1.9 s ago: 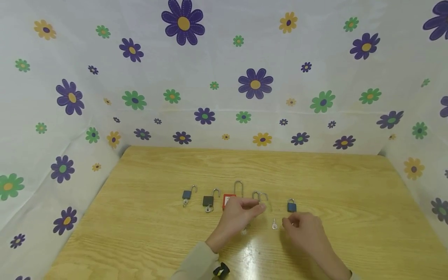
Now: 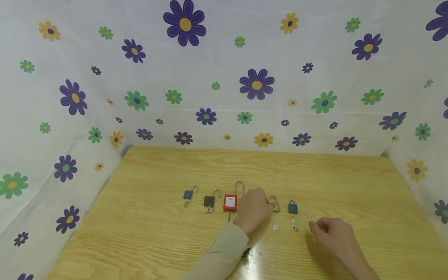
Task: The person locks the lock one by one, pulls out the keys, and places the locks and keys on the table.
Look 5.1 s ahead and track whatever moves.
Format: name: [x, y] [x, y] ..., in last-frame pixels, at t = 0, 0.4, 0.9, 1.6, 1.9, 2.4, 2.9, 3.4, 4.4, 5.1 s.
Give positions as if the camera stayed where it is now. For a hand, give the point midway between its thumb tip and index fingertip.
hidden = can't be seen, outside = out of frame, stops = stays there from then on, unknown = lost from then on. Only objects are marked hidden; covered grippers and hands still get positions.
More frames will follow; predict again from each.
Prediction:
silver padlock: [255, 199] [255, 199] [255, 199] [255, 199] [254, 202] [256, 202] [256, 192] [260, 189] [262, 196] [266, 200]
bunch of small silver keys: hidden hidden hidden [250, 221] hidden hidden hidden hidden [258, 209] [263, 215]
left hand: [259, 203] [261, 203] [256, 197] [241, 201] [243, 204] [241, 203] [246, 191] [254, 189] [255, 197] [258, 201]
right hand: [298, 223] [298, 223] [298, 224] [297, 225] [298, 225] [299, 225] [299, 227] [298, 227] [272, 196] [262, 190]

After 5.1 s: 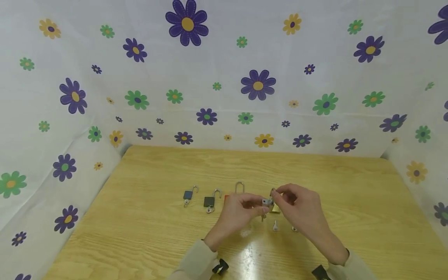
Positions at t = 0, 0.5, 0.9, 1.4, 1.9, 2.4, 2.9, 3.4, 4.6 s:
silver padlock: [267, 201] [266, 200] [266, 200] [265, 201] [262, 200] [265, 202] [264, 202] [262, 202] [252, 198]
bunch of small silver keys: [263, 216] [262, 215] [262, 216] [261, 216] [261, 213] [264, 216] [263, 217] [264, 217] [255, 234]
left hand: [259, 202] [257, 202] [257, 202] [258, 201] [254, 197] [256, 199] [254, 198] [252, 198] [243, 194]
right hand: [263, 191] [261, 192] [261, 193] [260, 195] [261, 199] [256, 211] [254, 215] [253, 212] [247, 228]

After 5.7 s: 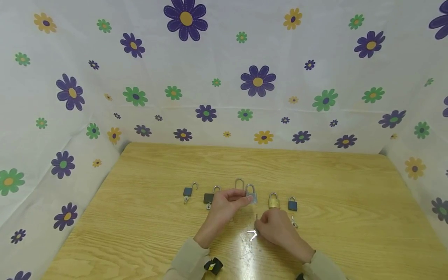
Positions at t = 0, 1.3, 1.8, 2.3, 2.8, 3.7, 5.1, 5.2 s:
silver padlock: [251, 196] [258, 199] stops
red padlock: [239, 184] [239, 184] [239, 184] [239, 184] [239, 184] [239, 184] [235, 198] [235, 199]
left hand: [243, 192] [249, 196] [250, 197] [242, 200] [243, 199] [244, 196] [228, 199] [227, 199]
right hand: [253, 221] [281, 216] [287, 218] [287, 219] [287, 220] stops

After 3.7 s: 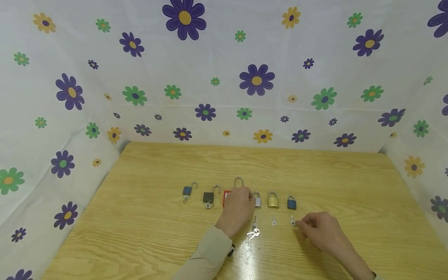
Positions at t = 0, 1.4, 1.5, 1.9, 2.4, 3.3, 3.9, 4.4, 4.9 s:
red padlock: [227, 198] [234, 197] [234, 198] [233, 199] [235, 197] [240, 199] [247, 200] stops
large silver keys on ring: hidden [231, 211] [231, 212] [230, 213] [234, 210] [241, 213] hidden hidden hidden
left hand: [244, 195] [227, 198] [226, 198] [225, 196] [226, 193] [231, 194] [238, 198] stops
right hand: [286, 220] [285, 221] [285, 222] [284, 222] [284, 223] [269, 203] [251, 186] [247, 183] [245, 183]

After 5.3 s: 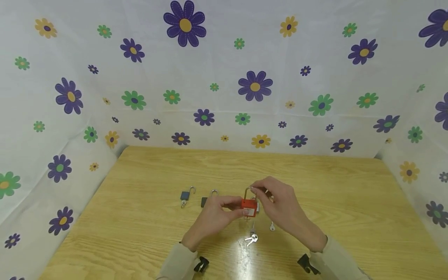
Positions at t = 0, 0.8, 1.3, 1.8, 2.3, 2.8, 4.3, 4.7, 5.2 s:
red padlock: [249, 208] [248, 208] [244, 204] [245, 203] [246, 205] [244, 205] [244, 202] stops
left hand: [239, 203] [239, 203] [236, 199] [236, 198] [236, 199] [236, 199] [234, 195] stops
right hand: [243, 187] [241, 192] [249, 193] [243, 211] [239, 215] [237, 218] [240, 221] stops

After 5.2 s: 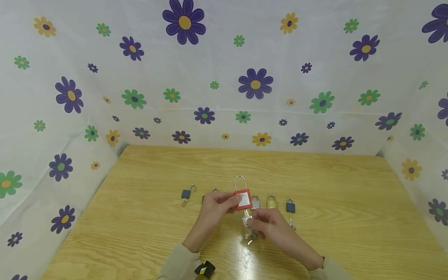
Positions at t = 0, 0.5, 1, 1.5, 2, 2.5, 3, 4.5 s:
red padlock: [243, 199] [232, 190] [229, 191] [230, 192] [230, 192] [231, 192] [234, 196] [237, 201]
large silver keys on ring: [247, 220] [243, 228] [232, 224] [233, 227] stops
left hand: [232, 192] [221, 186] stops
right hand: [240, 219] [238, 224] [230, 225] [232, 223] [235, 224] [230, 226] [256, 210] [276, 209]

